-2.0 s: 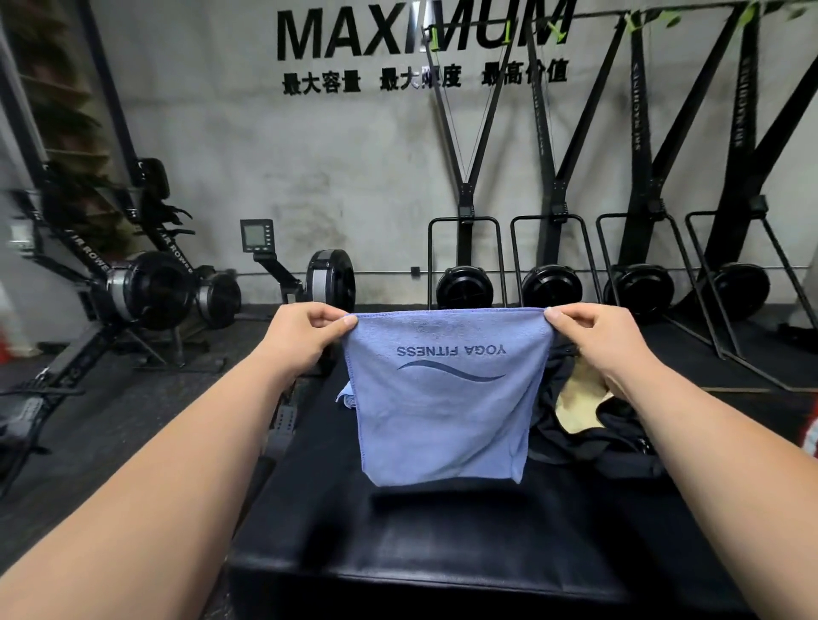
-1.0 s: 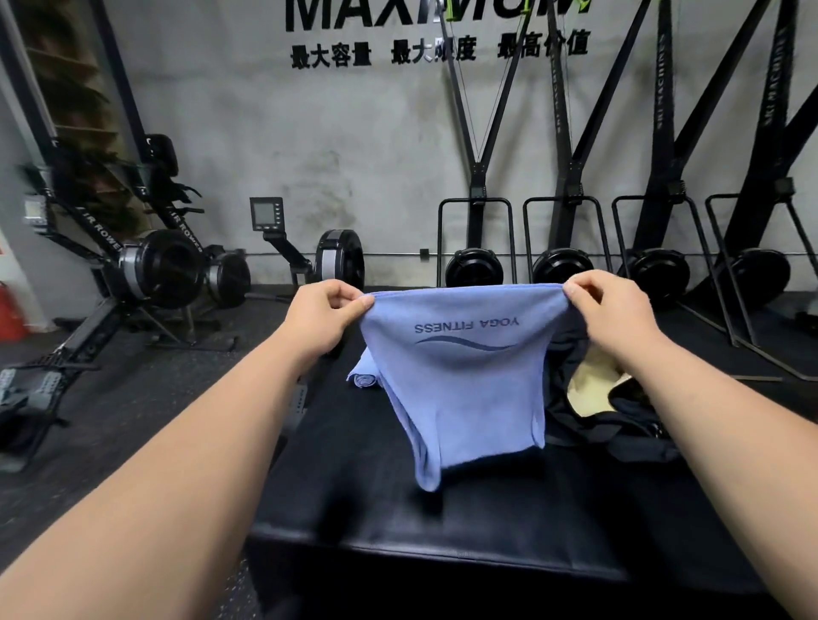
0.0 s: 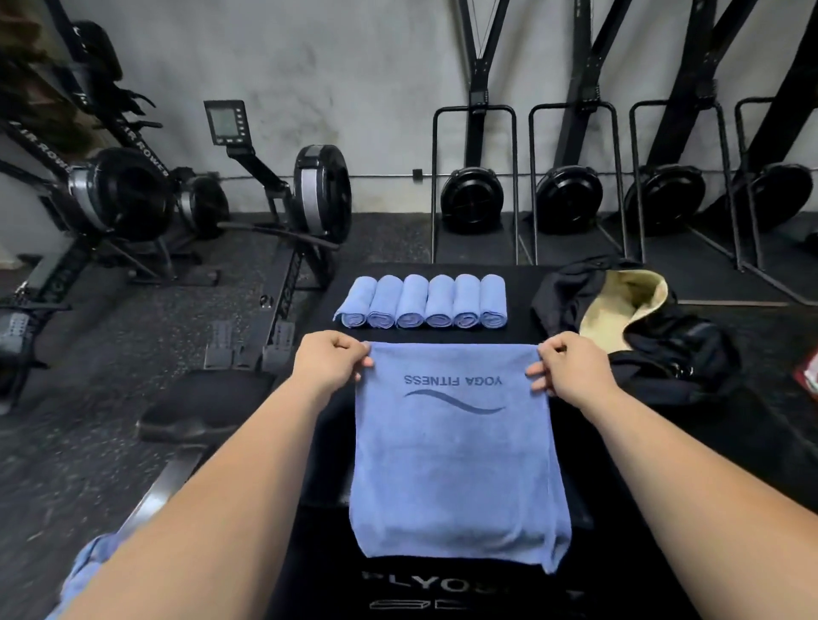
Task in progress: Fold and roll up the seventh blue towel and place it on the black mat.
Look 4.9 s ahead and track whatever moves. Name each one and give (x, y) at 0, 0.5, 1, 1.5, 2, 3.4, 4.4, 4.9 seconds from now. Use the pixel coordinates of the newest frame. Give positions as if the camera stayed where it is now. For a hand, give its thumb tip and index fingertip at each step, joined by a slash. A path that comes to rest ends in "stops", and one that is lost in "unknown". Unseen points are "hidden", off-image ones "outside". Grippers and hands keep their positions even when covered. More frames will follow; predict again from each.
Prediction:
blue Yoga Fitness towel: (455, 450) (456, 421) (457, 422) (462, 424) stops
left hand: (367, 348)/(360, 361) (414, 420)/(404, 393) (438, 452)/(431, 414) (439, 451)/(431, 416) (409, 439)/(406, 421) (380, 499)/(367, 478) (388, 514)/(372, 499) (383, 513)/(368, 509)
right hand: (546, 347)/(542, 355) (526, 401)/(514, 383) (538, 488)/(554, 475) (572, 469)/(567, 451) (589, 498)/(577, 484) (438, 472)/(437, 430) stops

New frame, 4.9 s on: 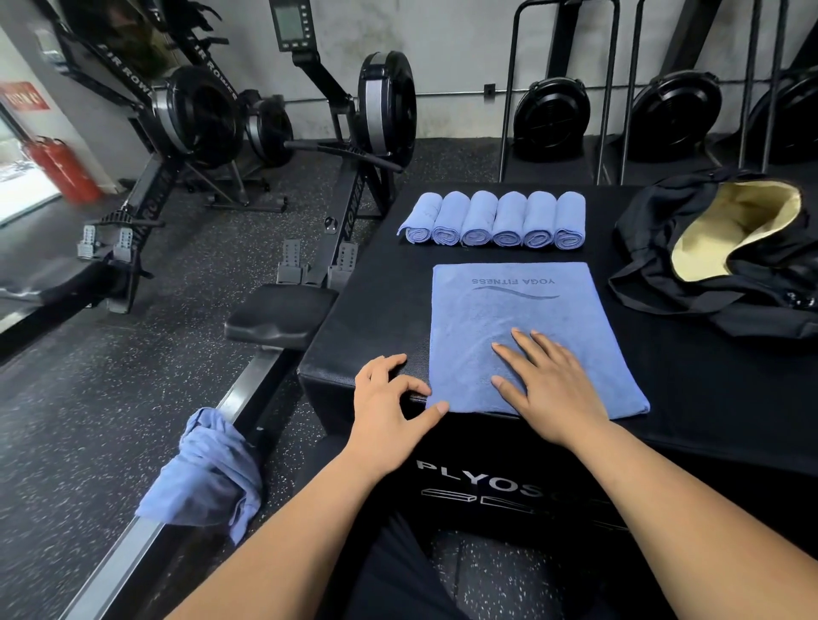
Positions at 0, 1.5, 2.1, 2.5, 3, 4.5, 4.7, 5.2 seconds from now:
left hand: (444, 404)/(429, 400) (437, 366)/(443, 369) (438, 345)/(437, 345) (439, 351)/(438, 347) (435, 363)/(429, 369) (445, 322)/(450, 303) (450, 330)/(447, 303) (451, 335)/(446, 299)
right hand: (498, 374)/(501, 340) (612, 425)/(621, 380) (663, 370)/(652, 354) (633, 395)/(635, 369) (645, 389)/(653, 388) (618, 333)/(610, 314) (627, 336)/(617, 311) (623, 335)/(618, 309)

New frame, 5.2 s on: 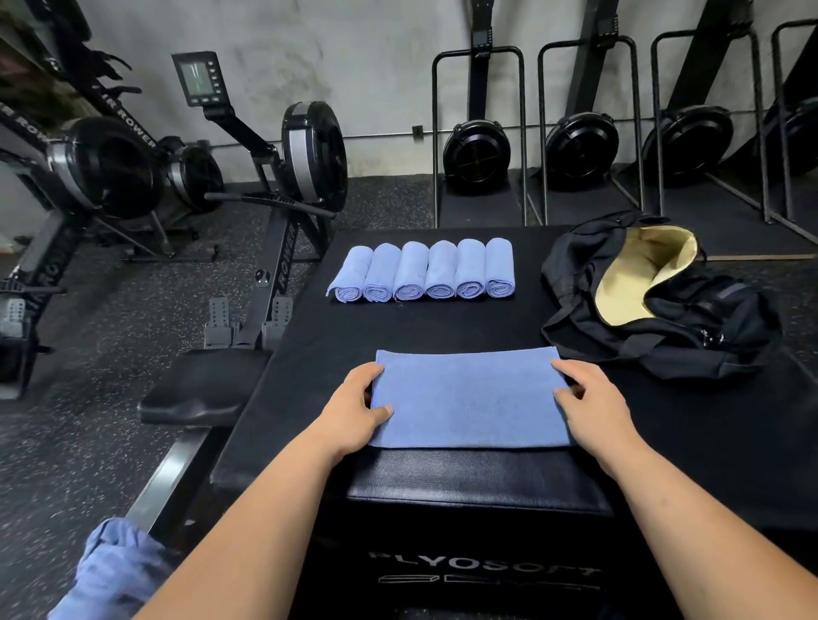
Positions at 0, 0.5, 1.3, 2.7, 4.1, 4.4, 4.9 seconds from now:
blue Yoga Fitness towel: (470, 399) (468, 400) (469, 421) (462, 382) (470, 391) stops
left hand: (388, 411)/(380, 368) (449, 395)/(433, 359) (438, 421)/(411, 374) (438, 430)/(431, 389) (451, 471)/(433, 439) (433, 470)/(432, 441) (435, 449)/(430, 443)
right hand: (561, 392)/(553, 364) (466, 391)/(474, 363) (500, 414)/(512, 375) (457, 396)/(468, 359) (521, 458)/(524, 446) (530, 444)/(533, 440) (527, 449)/(534, 440)

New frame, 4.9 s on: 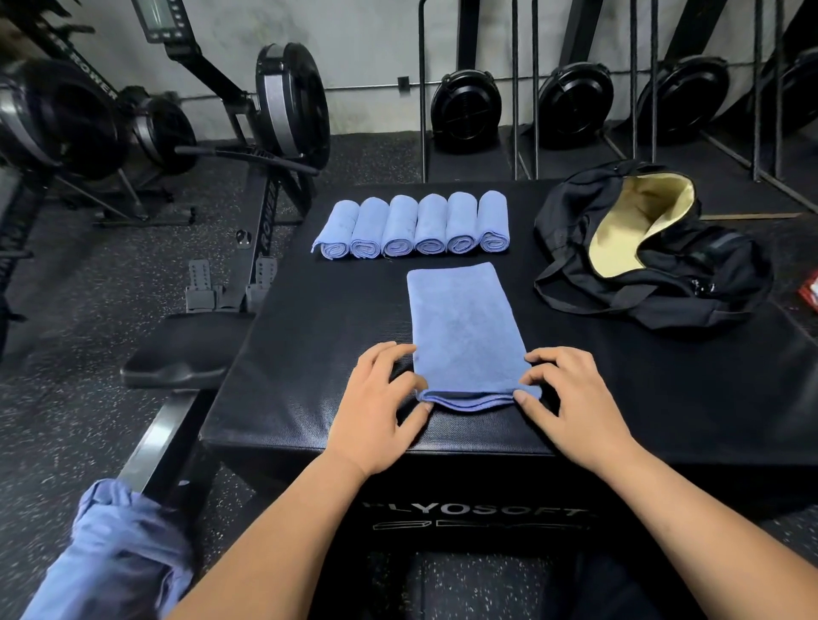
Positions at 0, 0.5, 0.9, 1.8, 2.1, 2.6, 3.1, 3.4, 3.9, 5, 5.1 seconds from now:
blue Yoga Fitness towel: (465, 337) (464, 336) (463, 337) (464, 336) (467, 342) (468, 338) (472, 348) (472, 348) (470, 344) (474, 361) (474, 360)
left hand: (427, 399)/(422, 393) (417, 387)/(410, 395) (417, 391)/(415, 382) (415, 381)/(415, 387) (419, 381)/(408, 387) (421, 383)/(417, 373) (418, 379)/(416, 384) (418, 374)/(405, 372) (422, 382)/(415, 364) (414, 378)/(417, 365) (412, 376)/(416, 363)
right hand: (519, 397)/(526, 389) (525, 386)/(526, 389) (523, 394)/(528, 382) (527, 379)/(527, 380) (525, 381)/(541, 391) (525, 386)/(525, 373) (531, 387)/(534, 386) (527, 384)/(537, 384) (530, 377)/(528, 363) (530, 383)/(529, 374) (532, 380)/(529, 370)

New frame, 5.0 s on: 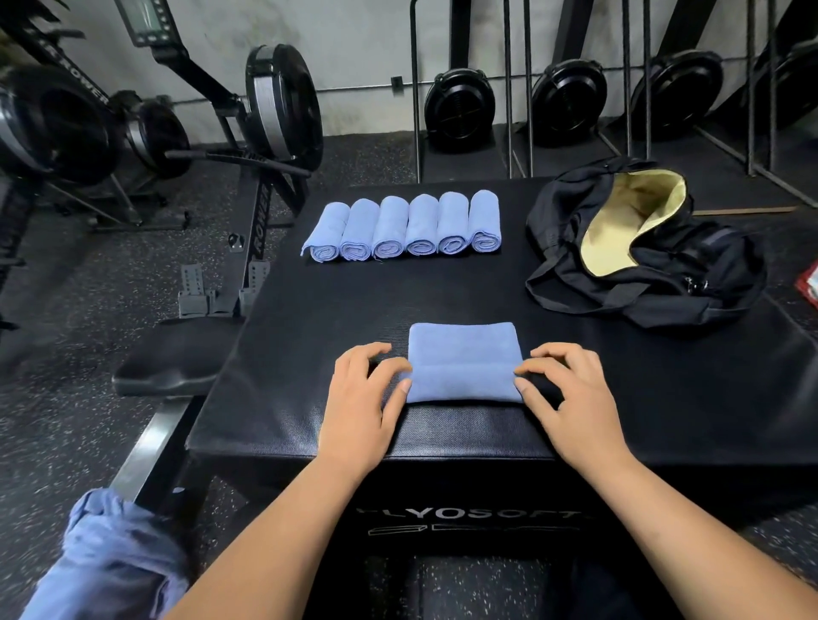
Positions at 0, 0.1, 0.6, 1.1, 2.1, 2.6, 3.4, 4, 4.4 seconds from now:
blue Yoga Fitness towel: (464, 364) (465, 363) (467, 368) (468, 382) (447, 374) (400, 386) (342, 335) (345, 266) (343, 223)
left hand: (403, 382)/(406, 369) (402, 380)/(406, 367) (411, 382)/(406, 371) (409, 377)/(409, 359) (401, 371)/(395, 369) (406, 386)/(369, 323) (342, 325)/(322, 286) (319, 307)/(301, 268) (325, 293)/(303, 269)
right hand: (522, 386)/(520, 376) (523, 382)/(520, 373) (515, 388)/(522, 371) (522, 384)/(522, 368) (476, 383)/(469, 359) (414, 411)/(411, 388) (350, 357)/(355, 303) (352, 279)/(357, 244) (344, 230)/(349, 204)

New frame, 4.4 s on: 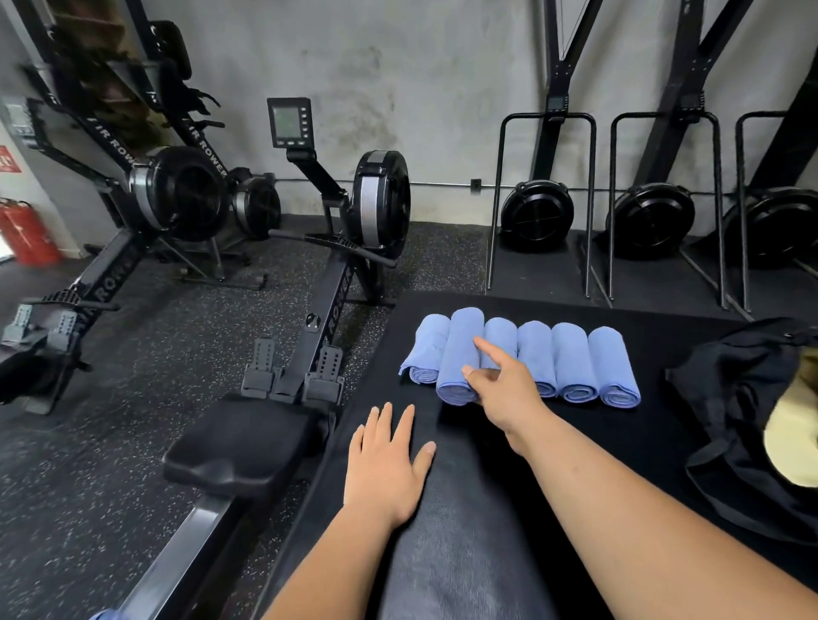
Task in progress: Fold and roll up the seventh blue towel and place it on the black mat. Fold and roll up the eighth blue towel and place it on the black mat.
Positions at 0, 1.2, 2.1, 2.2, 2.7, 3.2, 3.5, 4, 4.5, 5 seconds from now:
blue Yoga Fitness towel: (461, 357) (448, 328) (446, 332) (446, 332) (446, 332) (446, 332) (446, 332) hidden hidden hidden
left hand: (431, 438)/(406, 398) (433, 440)/(410, 405) (419, 427)/(402, 400) (413, 426)/(393, 398) (293, 475)/(264, 428) outside outside outside outside outside
right hand: (463, 367)/(472, 336) (436, 353)/(452, 333) (439, 388)/(447, 343) (434, 395)/(443, 350) (317, 466)/(334, 395) outside/(70, 604) outside outside outside outside

